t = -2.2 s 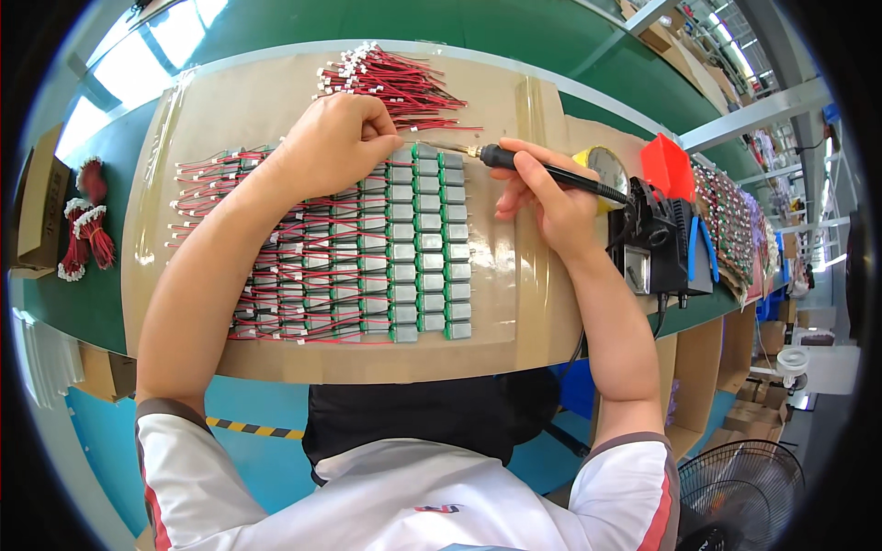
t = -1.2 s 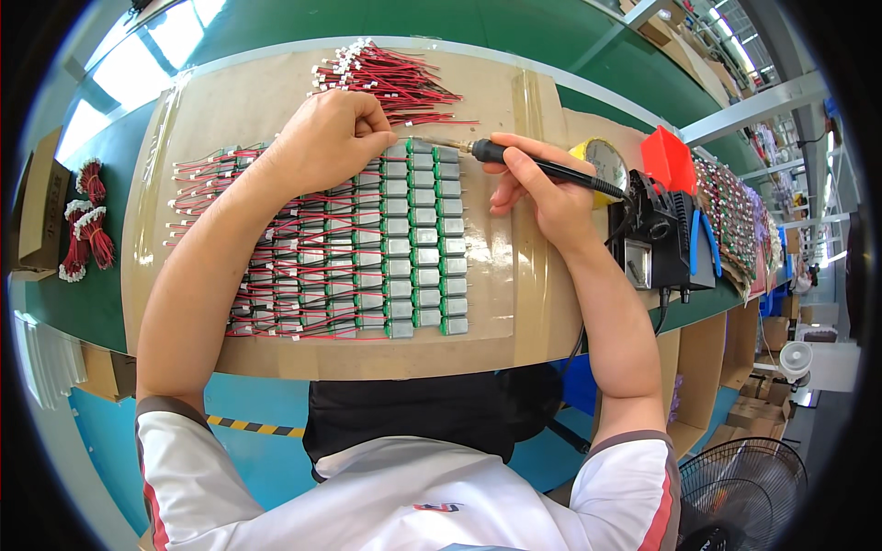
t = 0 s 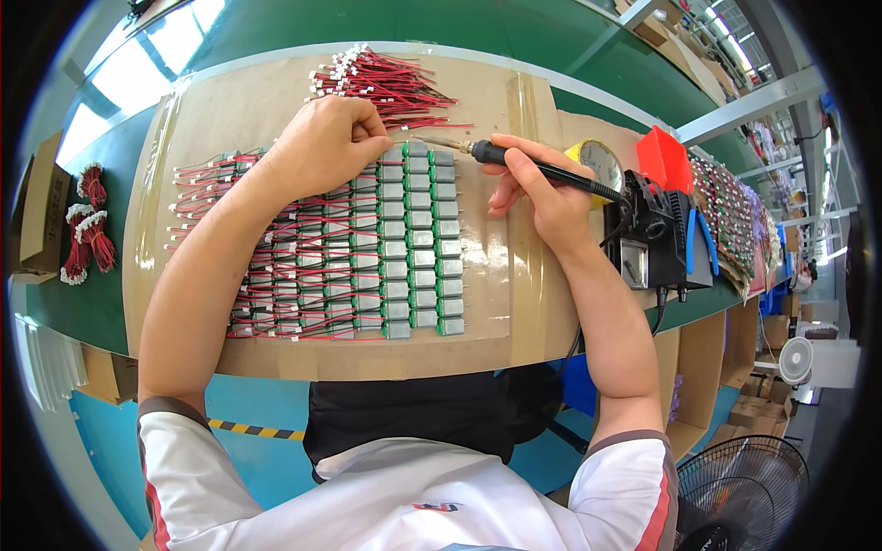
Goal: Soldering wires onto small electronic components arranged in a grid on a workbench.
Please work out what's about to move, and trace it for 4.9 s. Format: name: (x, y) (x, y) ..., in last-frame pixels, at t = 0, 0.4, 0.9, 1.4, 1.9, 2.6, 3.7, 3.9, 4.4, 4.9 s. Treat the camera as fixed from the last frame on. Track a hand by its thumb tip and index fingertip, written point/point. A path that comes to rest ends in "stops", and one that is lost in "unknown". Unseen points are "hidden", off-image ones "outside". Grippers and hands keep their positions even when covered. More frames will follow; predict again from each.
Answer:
black soldering iron: (524, 163) (523, 167) (517, 168) (524, 166) (542, 170) (528, 162) (523, 172) stops
red and black connector wire: (390, 139) (389, 142) (391, 144) (392, 141) (408, 142) (381, 139) stops
left hand: (384, 141)/(370, 142) (383, 146)/(370, 145) (382, 145)/(371, 148) (384, 146)/(372, 147) (397, 146)/(389, 143) (391, 156)/(381, 133) (385, 153)/(369, 143) stops
right hand: (511, 157)/(493, 137) (507, 162)/(492, 142) (509, 162)/(489, 142) (517, 161)/(497, 141) (530, 162)/(512, 144) (521, 155)/(503, 137) (509, 167)/(494, 146) (508, 168)/(493, 147) (506, 169)/(490, 148) (516, 165)/(496, 144)

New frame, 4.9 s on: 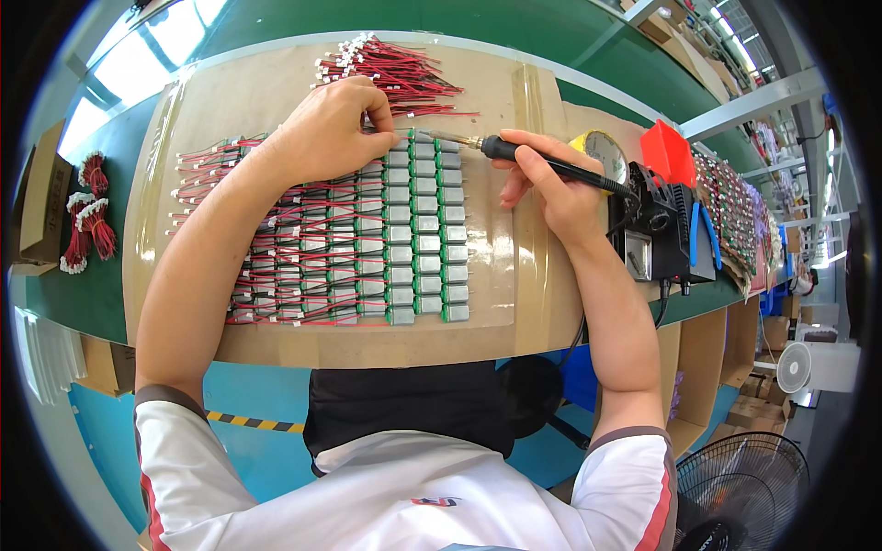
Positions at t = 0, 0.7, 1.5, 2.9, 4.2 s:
black soldering iron: (532, 158) (534, 152) (543, 149) (548, 147) (534, 155)
red and black connector wire: hidden hidden (378, 109) (449, 135) (395, 118)
left hand: (391, 138)/(374, 129) (386, 136)/(368, 131) (365, 116)/(356, 105) (426, 146)/(417, 139) (391, 130)/(380, 127)
right hand: (521, 153)/(502, 132) (525, 147)/(509, 125) (522, 142)/(513, 112) (506, 146)/(513, 101) (517, 154)/(509, 113)

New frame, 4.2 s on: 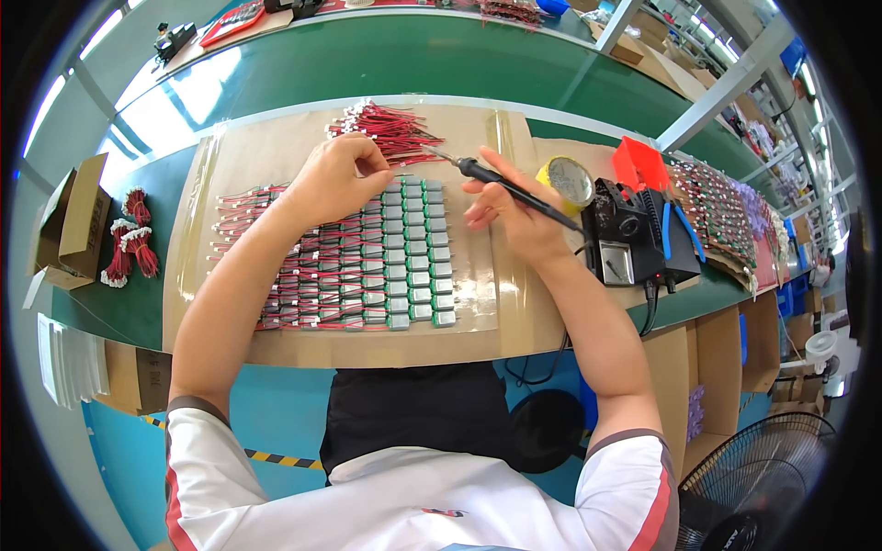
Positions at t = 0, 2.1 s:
right hand: (486, 186)/(478, 153) (487, 193)/(474, 179)

